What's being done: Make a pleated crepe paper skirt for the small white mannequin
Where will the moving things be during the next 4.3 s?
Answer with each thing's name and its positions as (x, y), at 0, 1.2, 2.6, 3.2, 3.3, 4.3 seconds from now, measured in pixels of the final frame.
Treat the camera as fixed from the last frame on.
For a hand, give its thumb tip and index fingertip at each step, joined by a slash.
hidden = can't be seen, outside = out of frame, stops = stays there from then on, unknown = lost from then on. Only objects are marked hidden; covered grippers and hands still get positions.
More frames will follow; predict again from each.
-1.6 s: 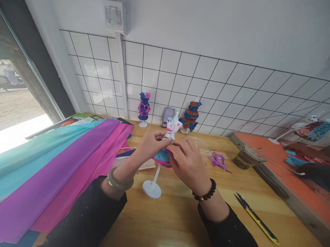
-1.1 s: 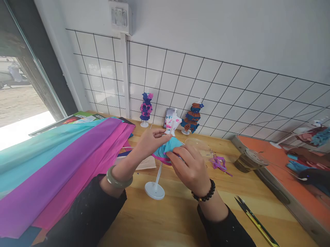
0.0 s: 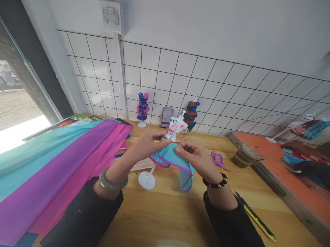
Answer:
left hand: (172, 140)/(174, 143) (172, 143)/(176, 134) (167, 142)/(172, 129) stops

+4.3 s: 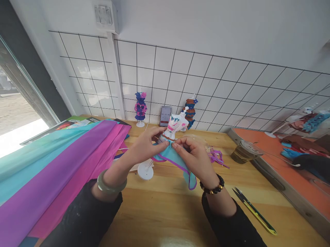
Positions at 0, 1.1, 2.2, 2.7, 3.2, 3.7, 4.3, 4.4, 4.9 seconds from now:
small white mannequin on a stand: (173, 128) (172, 129) (163, 126) (168, 127) (171, 129) stops
turquoise crepe paper strip with purple trim: (172, 155) (172, 157) (159, 150) (168, 155) (170, 158) (171, 157) stops
left hand: (169, 142)/(170, 129) (173, 143)/(173, 132) (166, 134)/(162, 132) (168, 138)/(166, 138) (172, 143)/(171, 142) (169, 143)/(172, 139) (168, 142)/(168, 129) (168, 142)/(168, 129) (170, 143)/(172, 137)
right hand: (173, 144)/(173, 147) (173, 144)/(174, 149) (165, 155)/(162, 157) (174, 143)/(172, 148) (170, 146)/(171, 150) (171, 146)/(171, 151) (173, 144)/(172, 149) (172, 145)/(171, 146) (173, 145)/(172, 146)

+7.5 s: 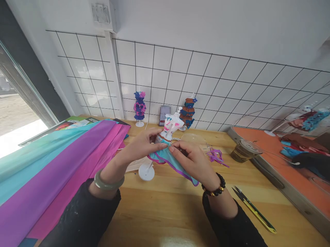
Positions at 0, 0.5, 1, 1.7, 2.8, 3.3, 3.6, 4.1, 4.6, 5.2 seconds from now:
small white mannequin on a stand: (170, 128) (169, 128) (162, 132) (164, 131) (166, 130) (166, 129) (168, 129) (168, 129) (169, 130) (162, 127)
turquoise crepe paper strip with purple trim: (168, 157) (166, 157) (161, 158) (160, 158) (160, 159) (162, 158) (164, 156) (165, 156) (166, 157) (163, 151)
left hand: (170, 146)/(171, 140) (164, 145)/(170, 134) (154, 146)/(162, 142) (156, 145)/(165, 135) (159, 145)/(166, 133) (160, 145)/(166, 132) (162, 146)/(167, 134) (164, 146)/(167, 133) (168, 145)/(172, 134) (167, 136)/(166, 132)
right hand: (171, 148)/(168, 151) (169, 150)/(169, 152) (163, 162)/(167, 164) (161, 152)/(163, 155) (163, 153)/(162, 155) (164, 149)/(164, 150) (165, 147)/(166, 149) (165, 146)/(167, 148) (167, 147)/(171, 146) (170, 149)/(171, 140)

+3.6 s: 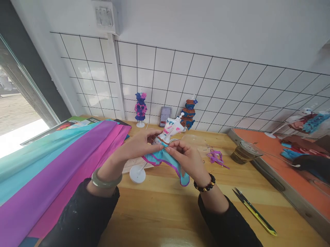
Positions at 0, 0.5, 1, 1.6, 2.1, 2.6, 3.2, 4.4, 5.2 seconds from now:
small white mannequin on a stand: (170, 130) (169, 130) (170, 131) (163, 128) (161, 128) (161, 127) (163, 125) (168, 129) (167, 129)
turquoise crepe paper strip with purple trim: (166, 157) (166, 157) (167, 158) (164, 152) (157, 154) (158, 152) (163, 152) (165, 157) (164, 159)
left hand: (164, 146)/(168, 135) (165, 146)/(168, 134) (169, 146)/(173, 135) (169, 137)/(167, 133) (167, 136)/(164, 135) (166, 136)/(163, 134) (166, 139)/(164, 139) (166, 150)/(173, 134) (165, 149)/(171, 135)
right hand: (166, 148)/(167, 150) (166, 147)/(168, 148) (168, 147)/(172, 147) (172, 150)/(172, 141) (169, 151)/(163, 152) (169, 152)/(162, 152) (175, 150)/(170, 144) (170, 147)/(168, 153) (167, 151)/(166, 157)

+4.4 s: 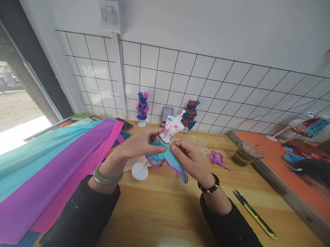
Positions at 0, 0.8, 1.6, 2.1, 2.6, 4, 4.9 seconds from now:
small white mannequin on a stand: (170, 129) (169, 128) (170, 129) (172, 130) (173, 132) (163, 123) (169, 135)
turquoise crepe paper strip with purple trim: (167, 156) (165, 158) (166, 158) (166, 158) (167, 159) (160, 148) (165, 160)
left hand: (168, 150)/(175, 133) (167, 148)/(172, 134) (166, 148)/(172, 133) (168, 148)/(175, 136) (169, 149)/(176, 140) (167, 135)/(159, 138) (170, 149)/(172, 145)
right hand: (172, 146)/(170, 152) (169, 151)/(167, 156) (168, 150)/(168, 150) (168, 149)/(171, 150) (168, 150)/(174, 152) (162, 158)/(158, 158) (169, 152)/(171, 151)

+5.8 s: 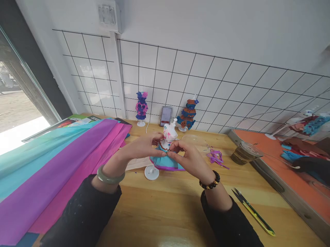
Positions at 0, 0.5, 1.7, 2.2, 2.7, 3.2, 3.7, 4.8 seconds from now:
small white mannequin on a stand: (168, 137) (167, 134) (153, 120) (149, 117) (171, 134) (177, 137) stops
turquoise crepe paper strip with purple trim: (166, 162) (165, 160) (150, 151) (160, 147) (176, 161) (173, 164) (170, 160) (171, 158)
left hand: (167, 154)/(171, 147) (163, 151)/(169, 144) (148, 139)/(149, 122) (145, 134)/(146, 118) (166, 149)/(172, 135) (173, 152)/(179, 136) (171, 151)/(178, 134) (173, 149)/(176, 133)
right hand: (169, 152)/(169, 152) (168, 154)/(169, 156) (163, 155)/(156, 151) (181, 145)/(182, 153) (204, 171)/(201, 163) (175, 156)/(175, 156) (171, 155)/(173, 156) (168, 162)/(172, 167)

